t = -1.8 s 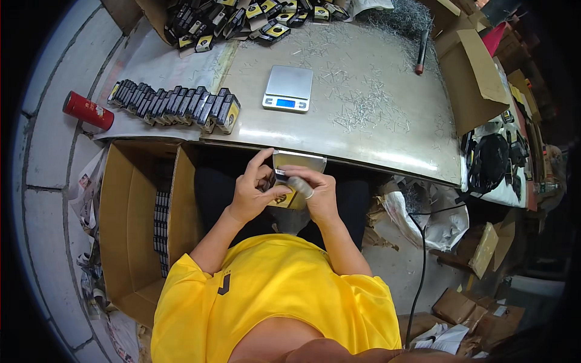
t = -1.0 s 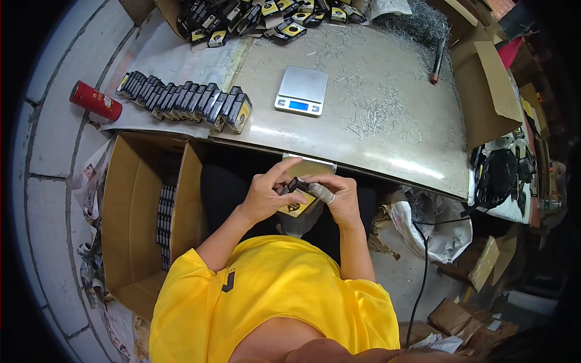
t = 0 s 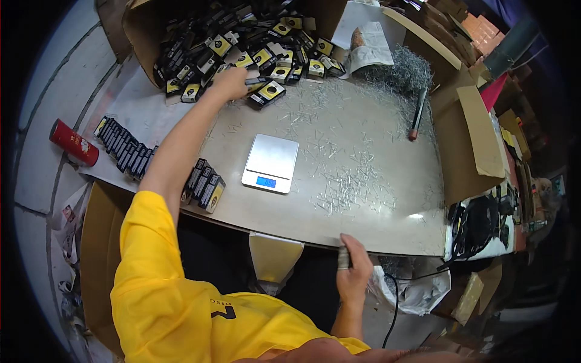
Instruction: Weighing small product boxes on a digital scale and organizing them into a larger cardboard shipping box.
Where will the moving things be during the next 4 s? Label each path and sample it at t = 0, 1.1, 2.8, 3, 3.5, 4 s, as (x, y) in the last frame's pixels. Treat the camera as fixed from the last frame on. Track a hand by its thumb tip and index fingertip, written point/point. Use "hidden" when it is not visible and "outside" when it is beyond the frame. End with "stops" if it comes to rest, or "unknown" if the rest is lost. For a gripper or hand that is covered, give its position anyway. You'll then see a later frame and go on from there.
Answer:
small black and yellow box: (251, 78) (269, 281) (254, 285) (252, 283) (269, 204) (277, 156)
bunch of small metal pins: (350, 188) (279, 233) hidden hidden hidden hidden
left hand: (240, 86)/(240, 82) (266, 282)/(273, 271) (256, 289)/(264, 278) (248, 289)/(248, 259) (232, 270)/(235, 255) (240, 267)/(247, 265)
right hand: (345, 250)/(345, 237) (285, 241)/(282, 213) (272, 283)/(268, 274) (261, 282)/(258, 276) (294, 204)/(293, 201) (386, 168)/(396, 157)

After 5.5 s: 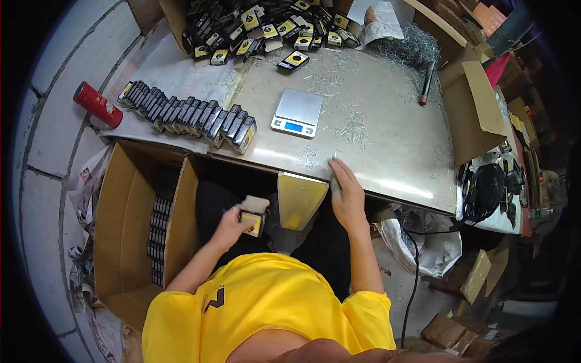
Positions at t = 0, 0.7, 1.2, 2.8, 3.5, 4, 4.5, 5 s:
small black and yellow box: (252, 220) (283, 240) (278, 229) (303, 106) (304, 109) (304, 109) (304, 109) (308, 141)
left hand: (255, 223)/(256, 205) (287, 242)/(291, 235) (282, 219)/(284, 223) (282, 97)/(280, 83) (304, 117)/(299, 91) (305, 120)/(301, 92) (302, 122)/(300, 94) (316, 157)/(307, 117)
right hand: (335, 180)/(331, 161) (298, 243)/(288, 234) (289, 231)/(285, 225) (373, 179)/(376, 171) (372, 178)/(375, 171) (372, 180)/(375, 171) (372, 179)/(374, 171) (335, 168)/(334, 159)

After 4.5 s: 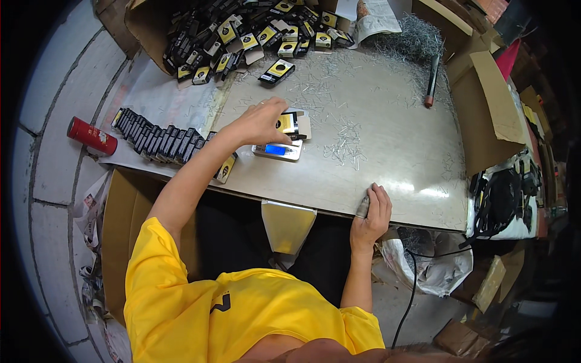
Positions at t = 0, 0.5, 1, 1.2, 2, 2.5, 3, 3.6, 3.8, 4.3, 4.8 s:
small black and yellow box: (288, 124) (284, 169) (277, 222) (278, 239) (264, 247) (266, 252) (227, 169) stops
small black and yellow box: (277, 72) (277, 72) (277, 72) (277, 72) (277, 72) (277, 72) (277, 72) (284, 64) (245, 192) (285, 259) (288, 261)
bunch of small metal pins: (345, 145) (345, 145) (345, 145) (345, 145) (345, 145) (345, 145) (345, 143) (334, 133) (325, 162) (294, 195) (277, 256)
left hand: (286, 141)/(284, 108) (295, 187)/(281, 141) (285, 231)/(271, 196) (279, 240)/(276, 214) (272, 248)/(251, 203) (274, 246)/(265, 209) (268, 98)/(255, 76) (285, 44)/(293, 66) (238, 196)/(248, 150) (289, 260)/(292, 254) (286, 266)/(294, 251)
right hand: (368, 199)/(371, 190) (318, 197)/(316, 186) (305, 221)/(300, 211) (299, 224)/(292, 212) (271, 235)/(269, 228) (277, 243)/(273, 234) (344, 156)/(359, 136) (334, 126)/(339, 106) (334, 155)/(336, 135) (303, 193)/(303, 168) (305, 258)/(288, 242)

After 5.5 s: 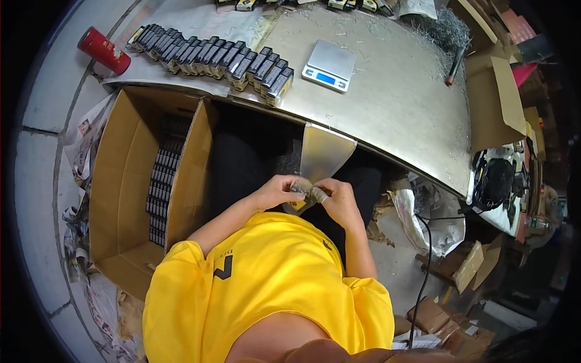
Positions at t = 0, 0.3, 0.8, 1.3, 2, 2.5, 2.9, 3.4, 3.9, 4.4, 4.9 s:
small black and yellow box: (298, 197) (294, 186) (294, 185) (321, 161) (327, 90) (328, 57) (328, 57) (328, 57) (327, 61) (316, 83) (298, 193)
left hand: (303, 200)/(309, 186) (301, 186)/(303, 159) (299, 175)/(307, 145) (277, 152)/(282, 131) (276, 157)/(283, 149) (252, 137)/(261, 134) (256, 127)/(265, 125) (315, 61)/(316, 42) (339, 62)/(328, 39) (326, 104)/(317, 70) (300, 197)/(304, 189)
right hand: (319, 192)/(317, 185) (308, 180)/(306, 179) (299, 184)/(292, 174) (352, 154)/(348, 144) (360, 97)/(356, 91) (354, 35)/(354, 31) (364, 47)/(369, 36) (378, 113)/(372, 94) (386, 137)/(385, 117) (379, 152)/(379, 133) (368, 153)/(362, 131)

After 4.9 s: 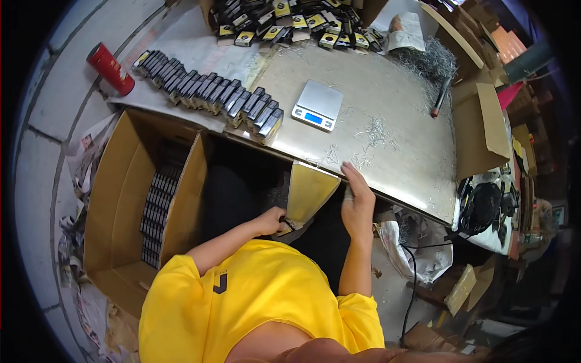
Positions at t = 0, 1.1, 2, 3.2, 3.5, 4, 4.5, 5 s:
small black and yellow box: (286, 225) (287, 230) (297, 231) (299, 205) (292, 218) (283, 225) (278, 227) (277, 227)
left hand: (288, 228)/(292, 221) (285, 233)/(292, 228) (298, 247)/(298, 217) (281, 208)/(282, 189) (292, 227)/(289, 196) (285, 229)/(278, 208) (284, 229)/(278, 211) (281, 232)/(275, 202)
right hand: (351, 189)/(345, 168) (312, 225)/(313, 207) (328, 218)/(304, 188) (334, 185)/(334, 179) (303, 203)/(292, 190) (293, 208)/(286, 191) (296, 210)/(282, 195) (285, 210)/(281, 195)

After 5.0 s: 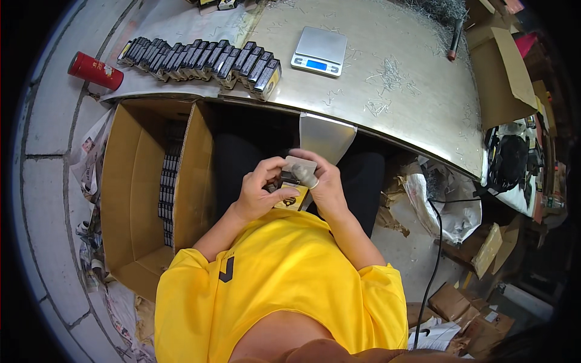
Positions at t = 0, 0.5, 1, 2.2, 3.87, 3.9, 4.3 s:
small black and yellow box: (291, 190) (293, 186) (292, 188) (313, 161) (281, 72) stops
left hand: (295, 194)/(284, 162) (299, 194)/(290, 150) (300, 192)/(292, 147) (311, 177)/(301, 141) (288, 8)/outside (284, 1)/outside outside
right hand: (295, 169)/(290, 153) (314, 169)/(314, 162) (300, 179)/(299, 166) (342, 136)/(311, 118) (374, 67)/(384, 54) (367, 58)/(377, 45) (297, 14)/(293, 1)

